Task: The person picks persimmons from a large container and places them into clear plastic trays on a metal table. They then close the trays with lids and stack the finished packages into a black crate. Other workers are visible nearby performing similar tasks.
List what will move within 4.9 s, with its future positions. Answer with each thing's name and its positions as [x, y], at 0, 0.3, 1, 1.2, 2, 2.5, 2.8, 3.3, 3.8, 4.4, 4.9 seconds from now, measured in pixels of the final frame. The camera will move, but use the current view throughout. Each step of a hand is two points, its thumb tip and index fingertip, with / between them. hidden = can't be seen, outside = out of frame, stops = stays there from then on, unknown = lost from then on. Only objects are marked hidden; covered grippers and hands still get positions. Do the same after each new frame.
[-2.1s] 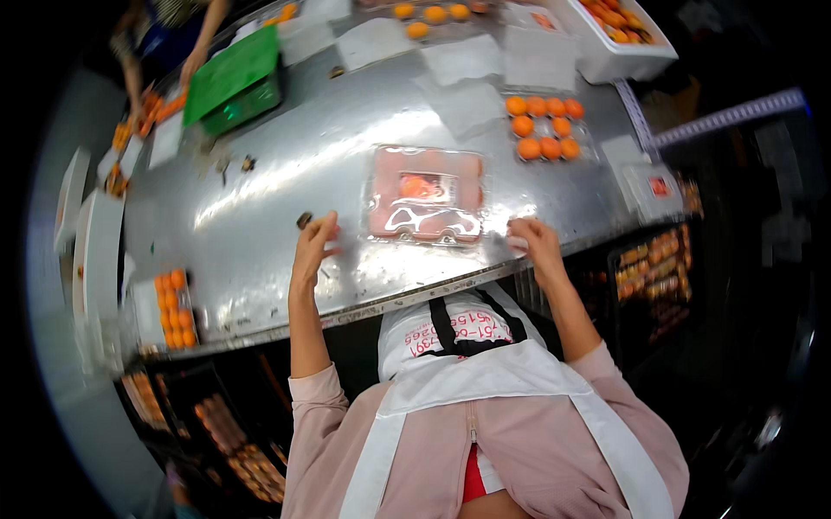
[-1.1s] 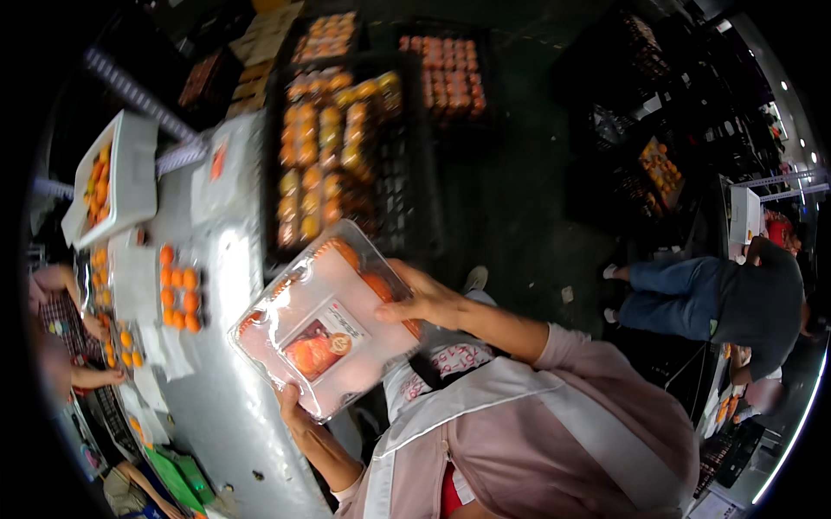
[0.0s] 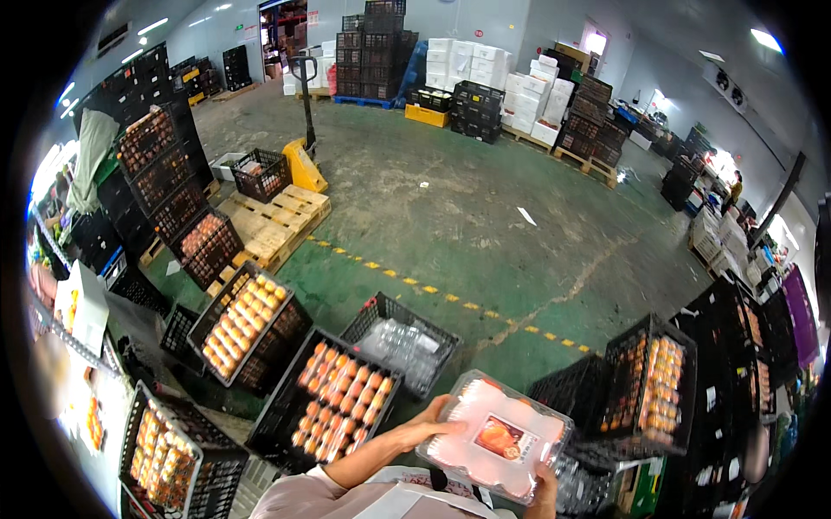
labeled clear clamshell pack of persimmons: [495, 435] [529, 301] [500, 149] [481, 124] [422, 81] [391, 67] [392, 59] [402, 34] [405, 11] outside outside
left hand: [458, 424]/[450, 398] [499, 294]/[477, 291] [487, 142]/[469, 150] [469, 117]/[453, 125] [408, 70]/[405, 78] [375, 66]/[379, 70] [366, 63]/[368, 66] [359, 57]/[360, 58] [349, 52]/[349, 53] [372, 28]/[372, 25] [375, 29]/[374, 26]
right hand: [537, 464]/[535, 439] [565, 311]/[551, 299] [524, 147]/[512, 154] [500, 125]/[491, 132] [437, 86]/[432, 92] [407, 68]/[400, 71] [404, 58]/[400, 59] [404, 37]/[406, 36] [403, 16]/[408, 14] outside outside

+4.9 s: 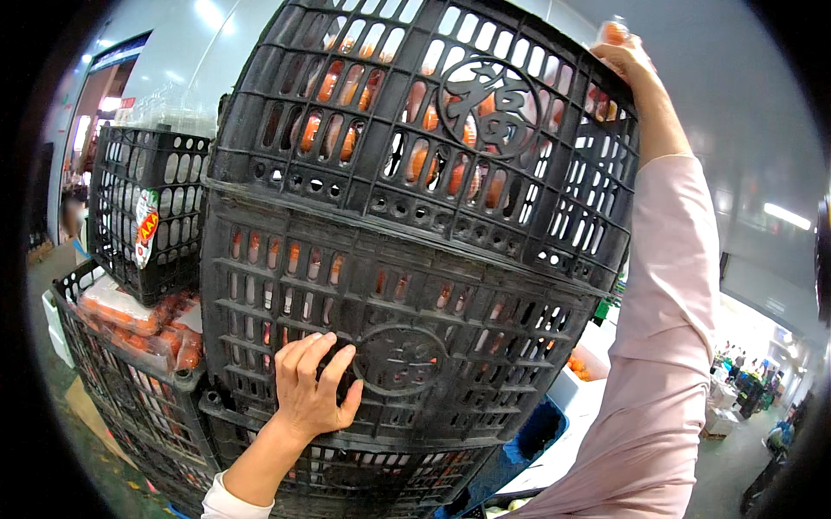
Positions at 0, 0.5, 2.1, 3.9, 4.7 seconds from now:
left hand: [356, 382]/[351, 351] [352, 382]/[347, 357] [330, 415]/[319, 395] unknown
right hand: [596, 49]/[631, 44] [564, 14]/[579, 22] unknown

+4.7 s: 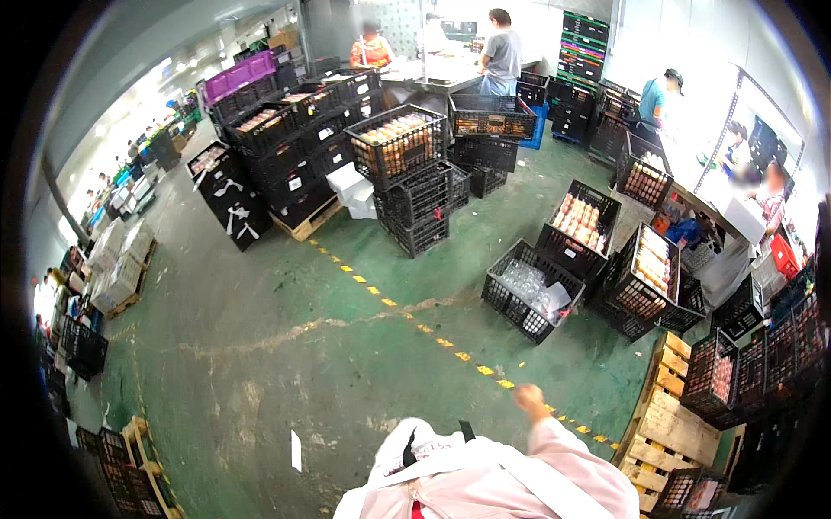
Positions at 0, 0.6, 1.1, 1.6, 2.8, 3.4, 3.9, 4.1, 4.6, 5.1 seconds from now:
unlabeled clear clamshell pack of persimmons: hidden hidden hidden hidden [646, 198] [646, 198] [635, 184] [643, 179] [685, 179] [685, 164]
left hand: [390, 454]/[394, 456] [393, 269]/[395, 270] [432, 221]/[433, 222] [517, 139]/[518, 142] [613, 120]/[614, 122] [645, 141]/[645, 143] [671, 150]/[672, 152] [675, 152]/[675, 154] [686, 149]/[686, 156] [687, 143]/[689, 153]
right hand: [520, 394]/[521, 398] [552, 340]/[552, 340] [539, 255]/[537, 256] [569, 166]/[570, 167] [641, 156]/[639, 159] [652, 164]/[659, 165] [647, 165]/[652, 168] [656, 152]/[659, 155] [694, 144]/[695, 148] [687, 139]/[691, 146]

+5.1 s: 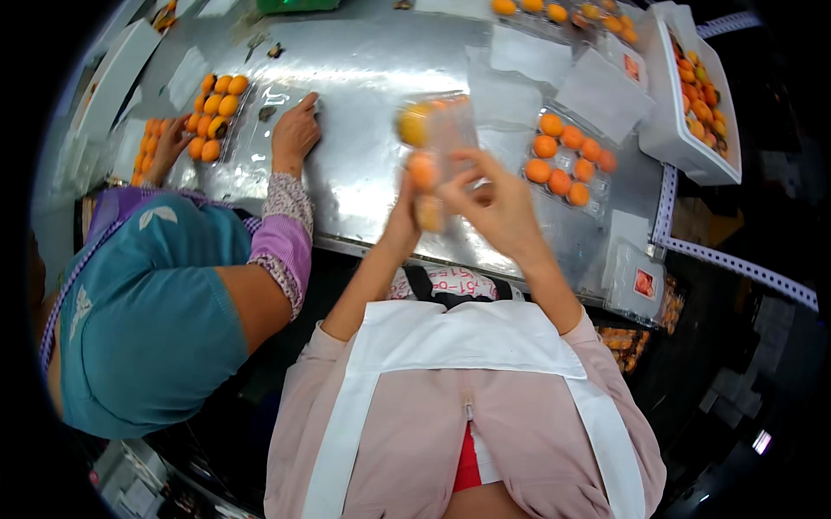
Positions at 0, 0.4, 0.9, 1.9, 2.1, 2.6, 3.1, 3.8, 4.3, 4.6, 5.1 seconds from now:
unlabeled clear clamshell pack of persimmons: [436, 158] [415, 149] [417, 140] [420, 131] [411, 128] [397, 138] [409, 156] [420, 172] stops
orange persimmon: hidden hidden hidden hidden hidden hidden hidden [437, 174] [440, 180] [454, 174] [480, 162]
left hand: [390, 163]/[428, 150] [362, 173]/[389, 165] [365, 165]/[390, 157] [375, 166]/[403, 158] [382, 149]/[411, 146] [383, 171]/[381, 153] [398, 181]/[373, 168] [395, 198]/[375, 177] [386, 217]/[383, 223] [408, 177]/[405, 160] [424, 119]/[419, 100]
right hand: [438, 201]/[455, 164] [425, 194]/[421, 160] [417, 182]/[415, 155] [401, 185]/[393, 168] [420, 173]/[389, 143] [408, 160]/[387, 141] [405, 183]/[393, 168] [461, 59]/[448, 49] [436, 154]/[445, 135] [434, 189]/[437, 164] [499, 147]/[467, 145]

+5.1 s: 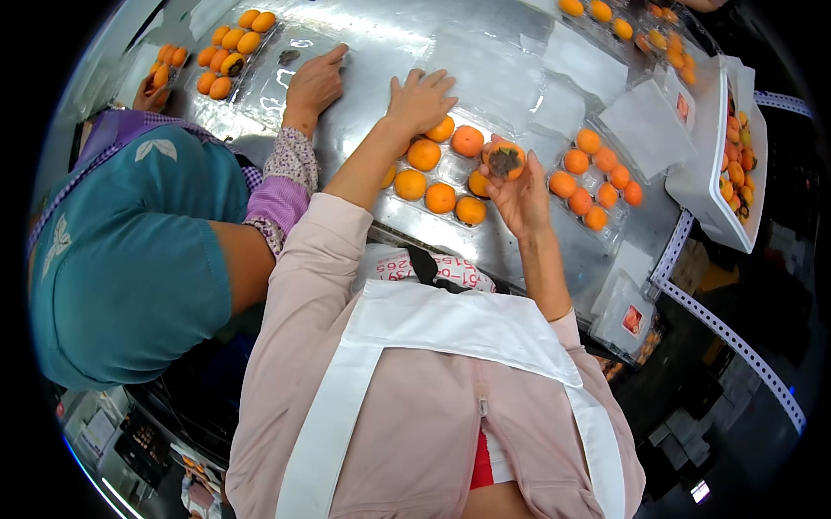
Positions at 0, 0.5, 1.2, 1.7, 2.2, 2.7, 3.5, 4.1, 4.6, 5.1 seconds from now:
orange persimmon: [504, 161] [492, 169] [454, 165] [487, 155] [498, 146] [502, 132] [461, 162] [462, 165] stops
left hand: [452, 100]/[452, 78] [445, 95]/[454, 84] [425, 83]/[432, 61] [418, 90]/[419, 64] [459, 171]/[460, 160] [461, 159]/[456, 156] [452, 107]/[440, 103] [457, 118]/[454, 111] [439, 136]/[436, 132] [386, 115]/[374, 99]
right hand: [528, 151]/[494, 140] [519, 157]/[489, 152] [451, 183]/[463, 151] [486, 161]/[488, 145] [505, 145]/[497, 139] [503, 137]/[506, 123] [460, 182]/[462, 150] [461, 177]/[460, 158] [507, 161]/[512, 141] [523, 104]/[531, 82]

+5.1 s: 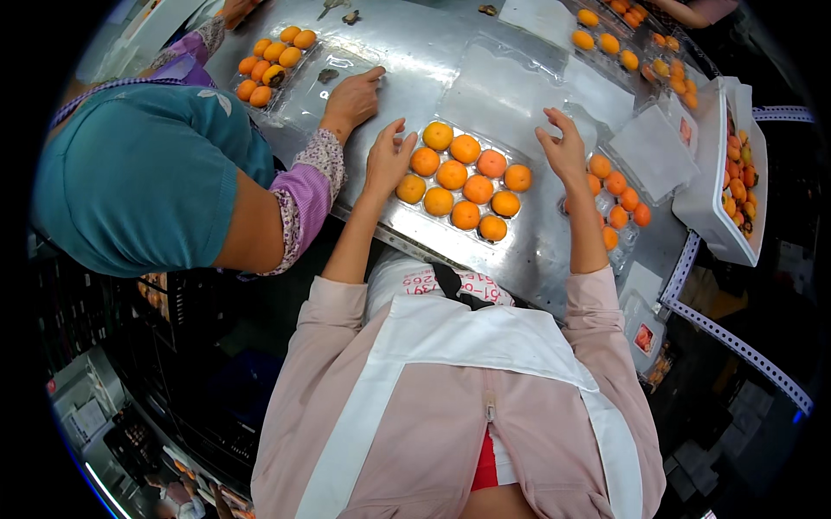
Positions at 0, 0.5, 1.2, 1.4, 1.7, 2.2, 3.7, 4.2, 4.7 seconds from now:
reddish-orange persimmon: [491, 163] [490, 165] [536, 167] [528, 169] [492, 152] hidden [482, 156] stops
yellow-orange persimmon: [465, 149] [464, 151] [457, 151] [455, 152] [455, 152] [458, 150] [501, 162] [487, 174] [505, 161]
left hand: [415, 137]/[403, 122] [454, 110]/[436, 111] [436, 113]/[426, 122] [428, 116]/[419, 124] stops
right hand: [539, 130]/[546, 111] [488, 173]/[497, 153] [560, 159]/[525, 153] [546, 159]/[519, 155] [481, 165]/[499, 138] [456, 161]/[464, 138] [494, 181]/[497, 142] [506, 162]/[482, 157] [523, 158]/[499, 150]

